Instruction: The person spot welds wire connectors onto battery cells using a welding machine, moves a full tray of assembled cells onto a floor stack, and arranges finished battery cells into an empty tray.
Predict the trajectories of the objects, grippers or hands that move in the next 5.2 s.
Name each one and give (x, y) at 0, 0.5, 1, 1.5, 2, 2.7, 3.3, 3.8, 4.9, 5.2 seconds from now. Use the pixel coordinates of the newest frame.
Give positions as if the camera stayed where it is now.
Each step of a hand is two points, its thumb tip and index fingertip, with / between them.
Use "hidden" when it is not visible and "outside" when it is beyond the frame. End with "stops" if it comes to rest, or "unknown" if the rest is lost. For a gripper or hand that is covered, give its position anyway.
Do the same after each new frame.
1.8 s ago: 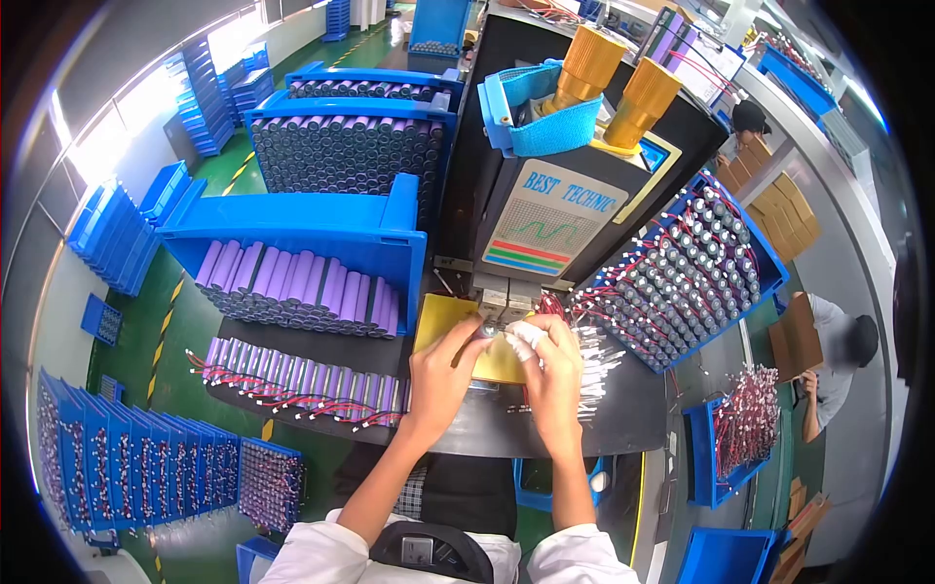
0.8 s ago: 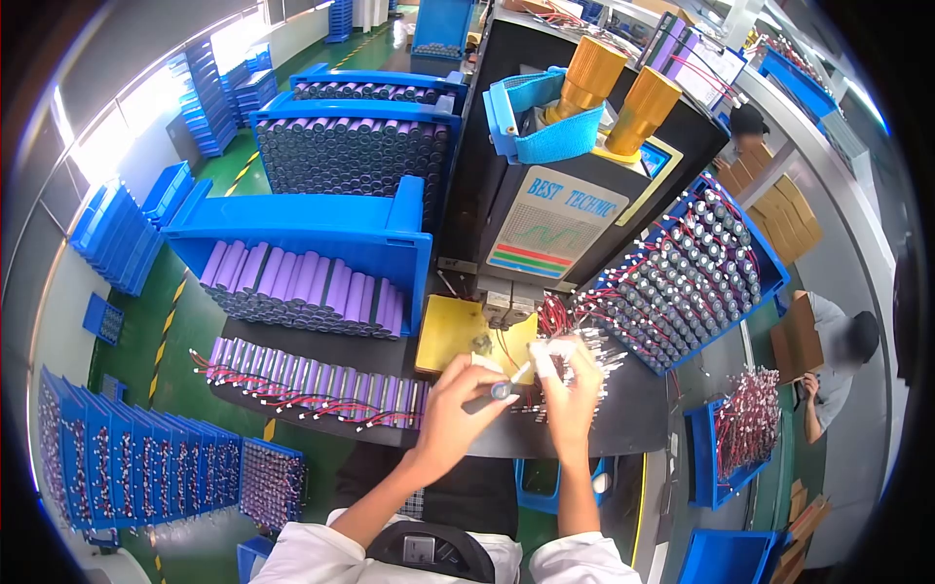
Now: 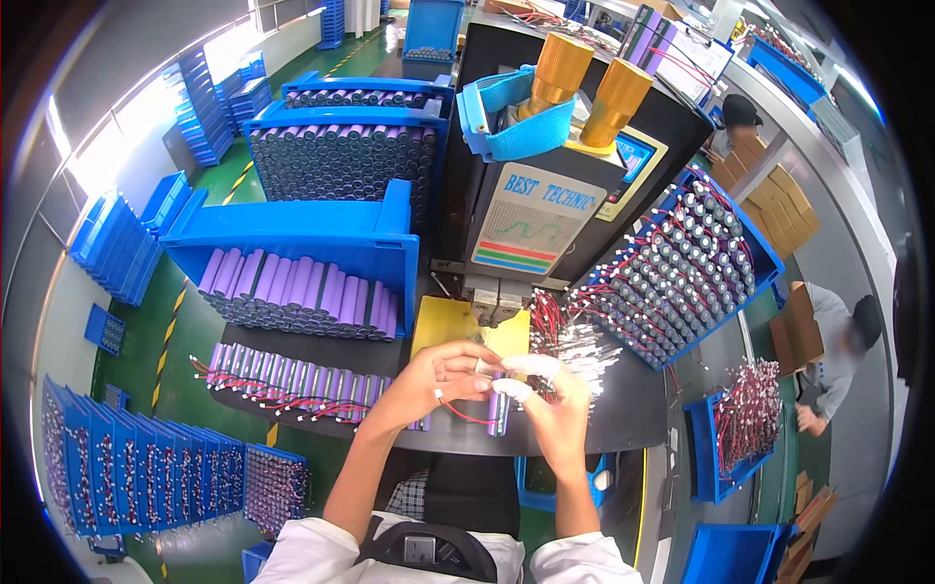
purple battery cell: (498, 404) (496, 393) (477, 336) (469, 332) (473, 401) (435, 434) stops
purple battery cell: hidden hidden hidden hidden (378, 312) (383, 314) (461, 334) (481, 335) stops
red and black wire connector with metal strip: (486, 412) (487, 405) (483, 403) (478, 400) (474, 398) (430, 418) stops
red and black wire connector with metal strip: hidden hidden hidden hidden hidden hidden (556, 349) (558, 342) (498, 331) (497, 332)
left hand: (484, 386)/(494, 356) (497, 389)/(496, 365) (484, 343)/(476, 324) (481, 337)/(472, 321) (469, 428)/(476, 371) (377, 336)/(377, 316) (475, 342)/(461, 320) (485, 347)/(471, 326) (477, 338)/(469, 317) (477, 339)/(467, 319)
right hand: (498, 387)/(508, 363) (497, 381)/(512, 350) (478, 384)/(497, 336) (482, 374)/(495, 333) (472, 432)/(483, 365) (505, 415)/(508, 403) (564, 360)/(561, 349) (564, 350)/(563, 338) (514, 351)/(507, 327) (513, 349)/(507, 330)

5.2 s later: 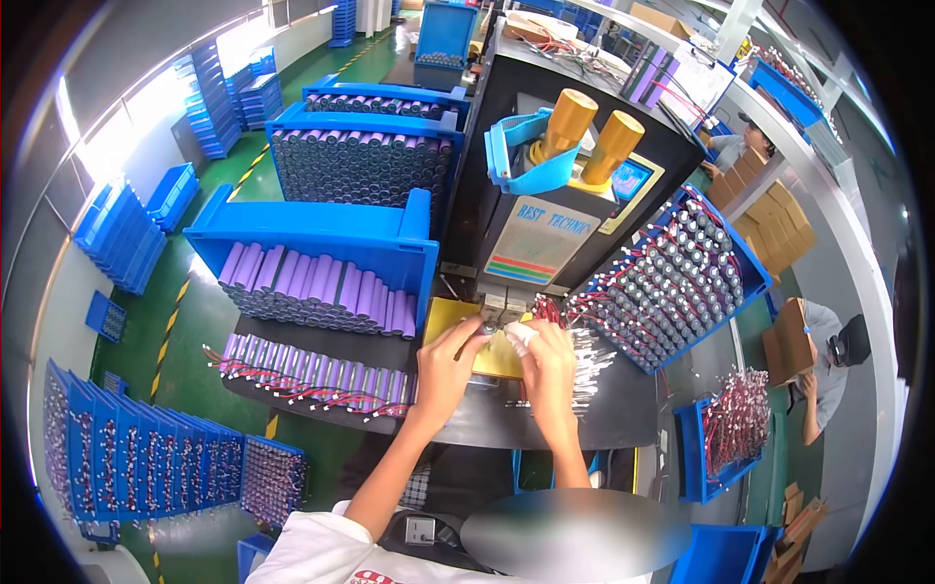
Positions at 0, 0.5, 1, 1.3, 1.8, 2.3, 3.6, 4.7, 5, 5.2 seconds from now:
purple battery cell: (485, 331) (502, 388) (503, 386) (503, 382) (490, 334) (486, 332) (458, 414) stops
purple battery cell: hidden hidden hidden hidden hidden hidden (395, 316) (487, 333) stops
red and black wire connector with metal strip: (503, 331) (520, 368) (492, 388) (488, 396) hidden hidden (452, 409) hidden hidden hidden
red and black wire connector with metal strip: hidden hidden hidden hidden hidden hidden (559, 384) (509, 334) stops
left hand: (484, 337)/(476, 319) (505, 394)/(501, 375) (496, 376)/(501, 353) (500, 372)/(503, 351) (488, 338)/(482, 323) (486, 335)/(478, 322) (398, 325)/(395, 307) (491, 342)/(481, 328) (490, 337)/(480, 319) (489, 334)/(479, 319)
right hand: (517, 347)/(513, 330) (522, 355)/(520, 347) (508, 368)/(514, 345) (508, 366)/(521, 337) (498, 366)/(503, 334) (499, 363)/(503, 333) (554, 388)/(556, 374) (531, 359)/(513, 330) (525, 355)/(512, 328) (525, 353)/(513, 331)

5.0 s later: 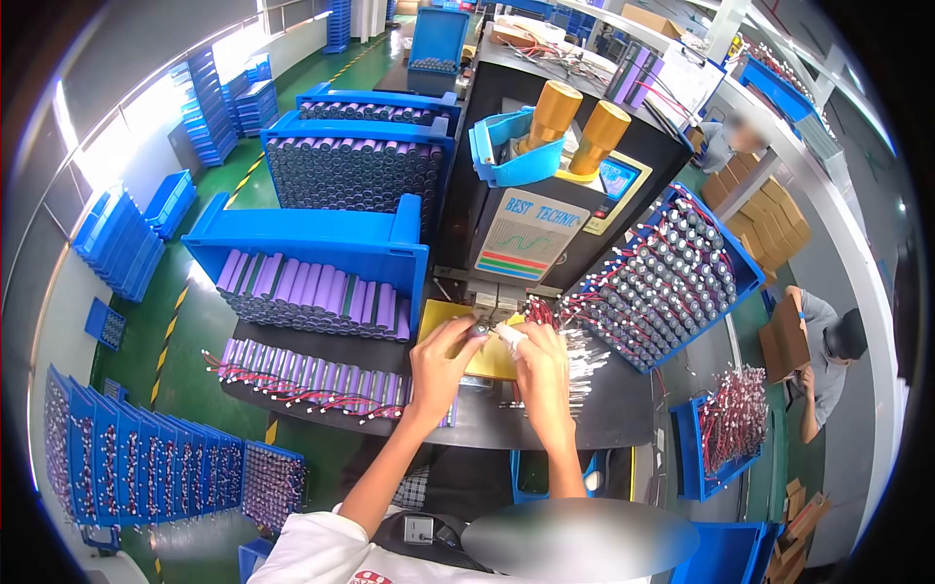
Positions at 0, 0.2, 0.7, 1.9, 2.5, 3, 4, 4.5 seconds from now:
purple battery cell: (479, 331) (478, 330) (478, 332) (495, 383) (481, 335) (481, 340) (461, 406) (461, 403)
red and black wire connector with metal strip: (498, 331) (497, 332) (496, 332) (480, 396) hidden hidden (460, 412) (458, 411)
left hand: (482, 338)/(472, 321) (481, 336)/(471, 321) (481, 342)/(470, 325) (494, 374)/(495, 353) (481, 340)/(472, 324) (483, 341)/(476, 324) (442, 431)/(448, 397) (405, 511)/(409, 487)
right hand: (517, 356)/(502, 329) (517, 354)/(504, 332) (514, 343)/(515, 327) (497, 373)/(506, 344) (492, 362)/(494, 333) (496, 382)/(496, 334) (476, 433)/(480, 392) (464, 518)/(459, 492)

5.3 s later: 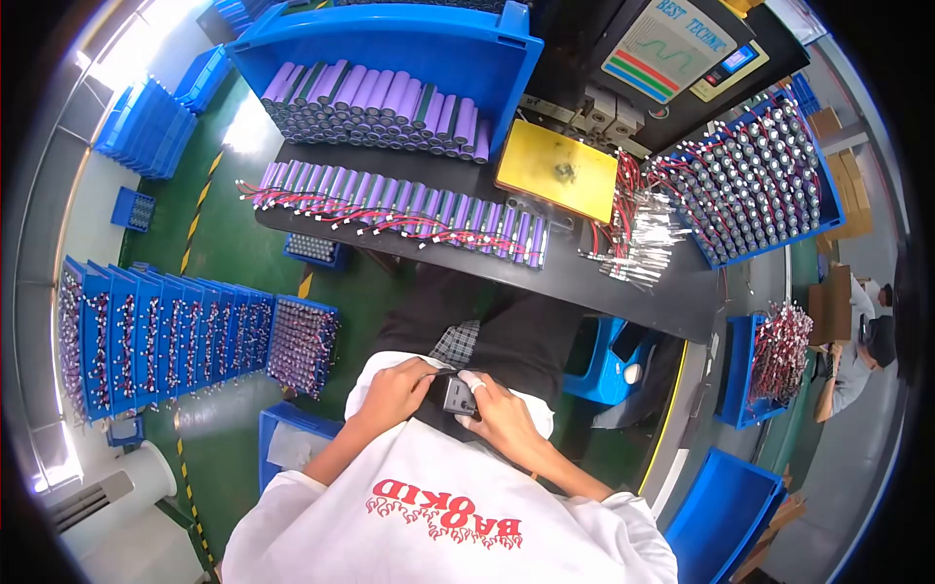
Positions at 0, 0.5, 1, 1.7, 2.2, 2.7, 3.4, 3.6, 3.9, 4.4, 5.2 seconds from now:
left hand: (431, 380)/(434, 375) (442, 385)/(443, 378) (463, 407)/(472, 358) (456, 416)/(475, 366) (455, 416)/(465, 368) (456, 415)/(463, 371) (454, 412)/(470, 369) (447, 405)/(464, 366) (428, 375)/(430, 369) (419, 371)/(423, 364) (472, 388)/(479, 372)
right hand: (461, 419)/(466, 373) (480, 424)/(489, 378) (501, 413)/(502, 383) (515, 421)/(516, 410) (508, 432)/(514, 427) (505, 424)/(510, 422) (518, 430)/(521, 411) (489, 421)/(488, 400) (451, 394)/(451, 380) (438, 410)/(436, 388) (504, 446)/(502, 422)

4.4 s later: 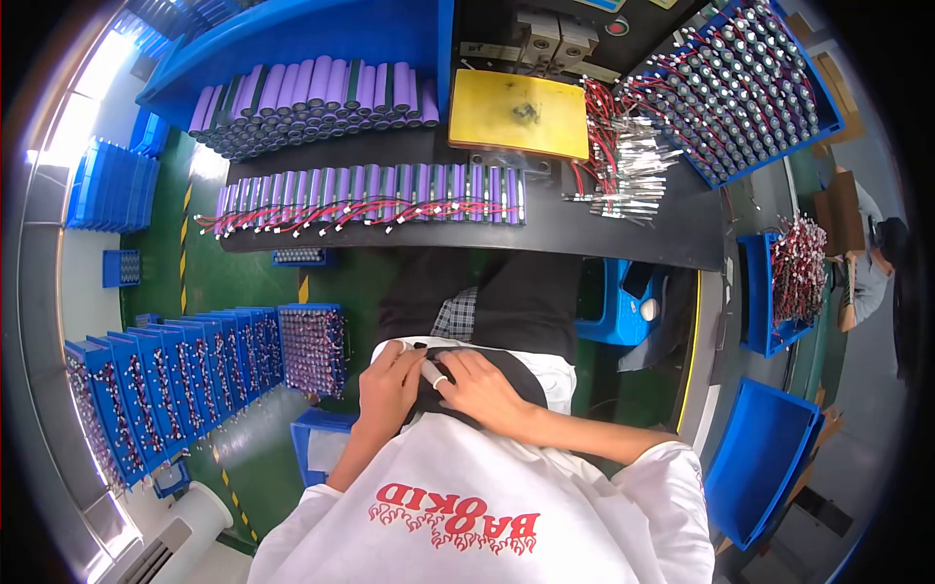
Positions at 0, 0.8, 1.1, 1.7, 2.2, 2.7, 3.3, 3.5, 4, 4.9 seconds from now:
left hand: (419, 360)/(421, 352) (478, 366)/(482, 347) (468, 355)/(474, 343) (467, 387)/(472, 376) (473, 394)/(474, 384) (470, 394)/(470, 385) (465, 390)/(468, 382) (457, 379)/(464, 367) (399, 436)/(395, 427) (405, 420)/(395, 419)
right hand: (449, 395)/(441, 373) (523, 421)/(517, 395) (529, 427)/(517, 408) (523, 394)/(514, 372) (553, 436)/(551, 401) (568, 447)/(562, 437) (576, 422)/(573, 411) (554, 359)/(550, 341) (405, 423)/(405, 408) (409, 405)/(409, 399)

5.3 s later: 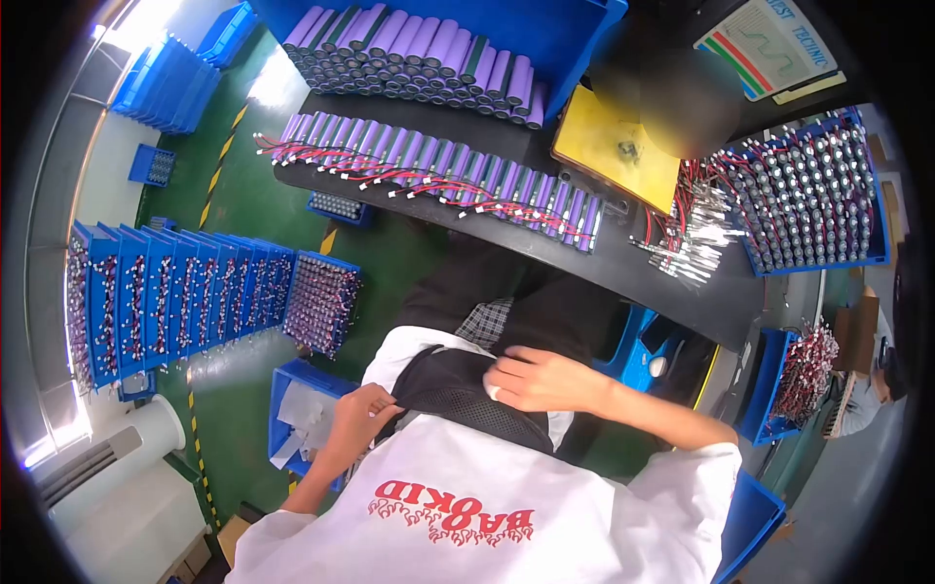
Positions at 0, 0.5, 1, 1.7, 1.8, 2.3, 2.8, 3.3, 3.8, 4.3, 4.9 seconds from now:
purple battery cell: hidden hidden hidden (533, 78) (534, 81) (629, 134) (646, 142) (641, 139) (640, 140) (649, 186) (649, 204)
red and black wire connector with metal strip: hidden hidden hidden hidden (687, 246) (727, 208) (675, 146) (671, 143) (670, 143) (683, 175) (628, 202)
left hand: (399, 410)/(389, 403) (401, 409)/(390, 403) (444, 308)/(442, 297) (528, 114)/(542, 98) (526, 119)/(542, 106) (632, 142)/(627, 119) (647, 156)/(640, 130) (639, 150)/(630, 131) (636, 148)/(628, 129) (656, 193)/(648, 162) (628, 179)/(628, 164)
right hand: (510, 390)/(501, 383) (577, 452)/(572, 444) (644, 343)/(649, 322) (665, 256)/(672, 242) (684, 247)/(694, 239) (729, 215)/(727, 203) (685, 183)/(682, 145) (683, 177)/(683, 141) (681, 177)/(681, 143) (692, 177)/(697, 173) (674, 180)/(673, 156)

